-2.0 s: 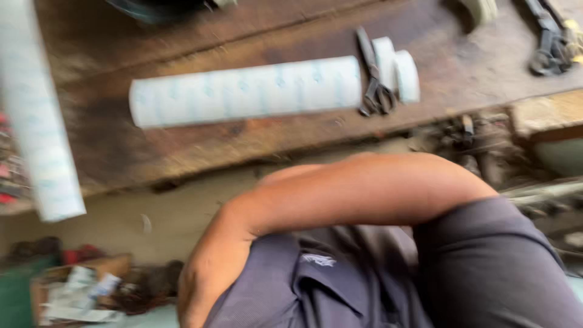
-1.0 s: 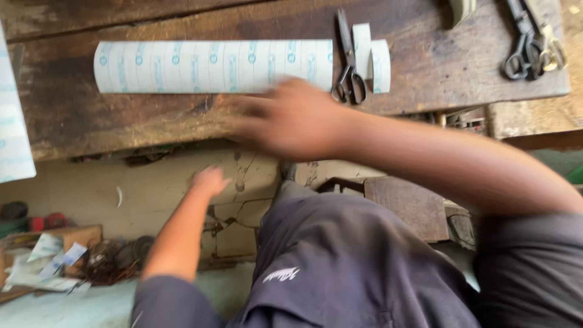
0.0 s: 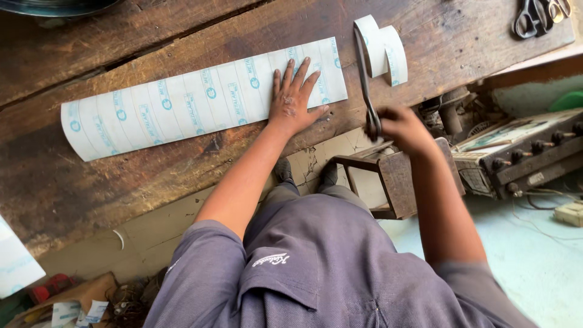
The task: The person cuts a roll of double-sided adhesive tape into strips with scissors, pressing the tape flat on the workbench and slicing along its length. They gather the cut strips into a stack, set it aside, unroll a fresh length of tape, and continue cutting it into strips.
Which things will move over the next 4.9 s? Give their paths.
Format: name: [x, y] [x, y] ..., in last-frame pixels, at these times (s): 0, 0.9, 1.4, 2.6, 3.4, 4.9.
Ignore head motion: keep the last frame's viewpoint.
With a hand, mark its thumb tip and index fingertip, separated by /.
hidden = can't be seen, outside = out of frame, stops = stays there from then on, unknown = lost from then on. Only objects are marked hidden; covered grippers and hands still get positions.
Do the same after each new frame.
large black scissors: [367, 96] [342, 129] [340, 126] [339, 124] [338, 127] [332, 103]
long white sheet with blue print: [208, 98] [205, 100] [200, 101] [201, 103] [198, 104] [192, 105]
right hand: [373, 127]/[369, 123] [347, 156]/[348, 157] [343, 147]/[345, 151] [343, 144]/[343, 148] [340, 150]/[347, 155] [336, 120]/[340, 127]

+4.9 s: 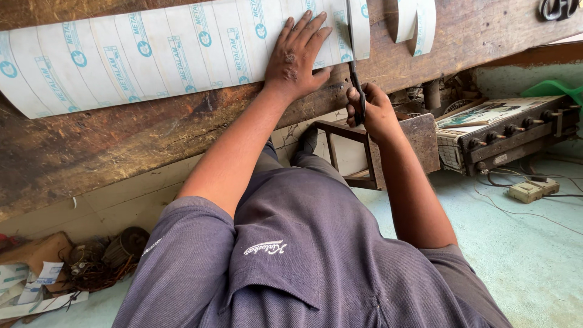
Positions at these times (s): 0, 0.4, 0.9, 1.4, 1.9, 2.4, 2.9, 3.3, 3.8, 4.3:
large black scissors: [353, 69] [352, 70] [352, 55] [352, 50] [348, 50] [350, 28] [383, 56] [345, 115] [338, 96] [339, 95]
narrow white tape strip: hidden hidden hidden hidden hidden [365, 15] [398, 25] stops
left hand: [327, 66]/[327, 27] [327, 65]/[327, 27] [329, 59]/[325, 28] [331, 59]/[325, 29] [329, 59]/[323, 30] [325, 60]/[323, 32] [317, 75]/[318, 39] [311, 72]/[304, 28] stops
right hand: [351, 89]/[352, 96] [348, 94]/[355, 101] [348, 69]/[347, 76] [345, 66]/[349, 75] [343, 66]/[344, 73] [340, 50]/[345, 61] [382, 84]/[379, 88] [351, 148]/[348, 148] [337, 127]/[339, 128] [336, 122]/[340, 123]

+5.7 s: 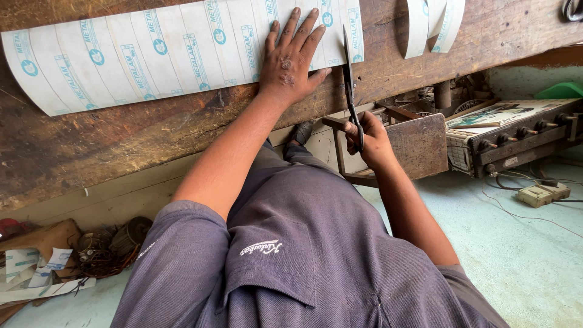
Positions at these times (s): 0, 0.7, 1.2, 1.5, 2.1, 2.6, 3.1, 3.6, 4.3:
large black scissors: [350, 95] [349, 70] [349, 72] [348, 74] [347, 49] [345, 36] [381, 32] [355, 132] [333, 98]
narrow white tape strip: hidden hidden hidden hidden hidden hidden [394, 18] [406, 22] [406, 22]
left hand: [325, 69]/[322, 25] [329, 67]/[320, 26] [329, 69]/[319, 27] [328, 65]/[317, 28] [329, 63]/[318, 27] [326, 60]/[318, 27] [323, 66]/[316, 27] [303, 76]/[302, 39] [306, 74]/[301, 32]
right hand: [346, 124]/[352, 127] [349, 92]/[349, 96] [343, 98]/[352, 104] [343, 98]/[350, 103] [341, 70]/[347, 78] [340, 57]/[343, 64] [372, 54]/[372, 58] [363, 156]/[359, 154] [331, 128]/[334, 130]

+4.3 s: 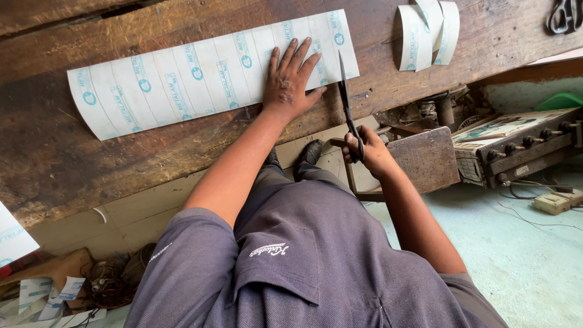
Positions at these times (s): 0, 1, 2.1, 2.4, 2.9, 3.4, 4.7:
large black scissors: [347, 109] [346, 104] [347, 108] [345, 108] [342, 83] [343, 86] [337, 63]
left hand: [322, 88]/[317, 53] [323, 87]/[316, 53] [321, 88]/[316, 55] [322, 88]/[316, 55] [325, 85]/[315, 54] [325, 85]/[316, 55] [321, 77]/[314, 53]
right hand: [347, 135]/[349, 139] [348, 127]/[349, 131] [344, 134]/[350, 139] [344, 136]/[353, 141] [343, 105]/[346, 112] [341, 109]/[348, 116] [335, 84]/[340, 91]

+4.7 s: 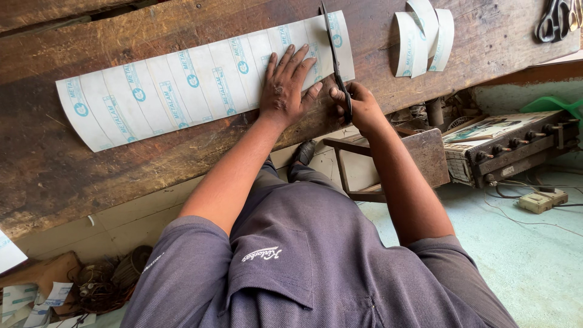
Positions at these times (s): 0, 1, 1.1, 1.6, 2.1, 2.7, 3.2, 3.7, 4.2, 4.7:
large black scissors: [335, 69] [338, 62] [357, 67] [381, 111] [341, 128] [339, 113] stops
long white sheet with blue print: [208, 82] [197, 87] [202, 85] [224, 78] [219, 77] [218, 77] stops
narrow white tape strip: hidden [349, 46] [369, 48] [408, 49] stops
left hand: [319, 83]/[312, 58] [317, 83]/[309, 61] [317, 87]/[308, 63] [317, 92]/[311, 60] [311, 98]/[305, 64] stops
right hand: [333, 90]/[338, 97] [337, 81]/[340, 87] [356, 84]/[356, 90] [390, 136]/[385, 138] [344, 153]/[344, 155] [340, 139]/[339, 137] [337, 140]/[342, 140] [336, 141]/[342, 144] [334, 144]/[341, 147] [338, 137]/[343, 141]

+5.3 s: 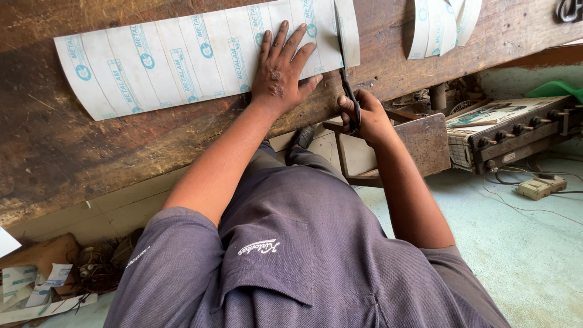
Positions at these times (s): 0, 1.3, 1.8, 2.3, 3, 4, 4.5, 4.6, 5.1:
large black scissors: [343, 75] [340, 53] [338, 41] [392, 35] [351, 128] [345, 99] stops
long white sheet with blue print: [210, 56] [210, 56] [210, 56] [211, 55] [232, 51] stops
narrow white tape strip: hidden hidden hidden [406, 25] [421, 27] stops
right hand: [341, 98]/[346, 103] [336, 74]/[338, 79] [333, 61]/[336, 70] [389, 59]/[386, 61] [357, 158]/[354, 157] [345, 127]/[345, 126] stops

